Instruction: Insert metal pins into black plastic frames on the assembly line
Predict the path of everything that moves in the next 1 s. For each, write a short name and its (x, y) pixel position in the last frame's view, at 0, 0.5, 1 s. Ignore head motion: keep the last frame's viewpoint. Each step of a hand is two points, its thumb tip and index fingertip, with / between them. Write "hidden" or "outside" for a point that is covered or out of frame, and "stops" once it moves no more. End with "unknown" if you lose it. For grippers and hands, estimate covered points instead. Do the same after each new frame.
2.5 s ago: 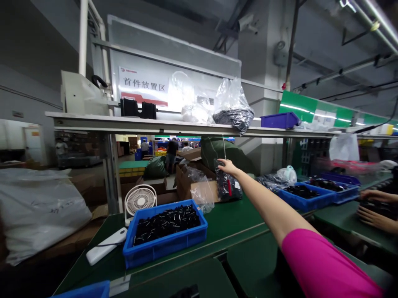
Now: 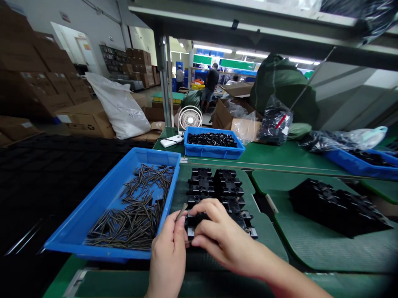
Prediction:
small bunch of metal pins: (182, 212) (176, 213) (189, 216)
left hand: (182, 218)/(185, 214) (176, 219)/(179, 215) (190, 225)/(192, 215)
right hand: (198, 239)/(200, 237) (208, 208)/(209, 208) (198, 209)/(200, 212)

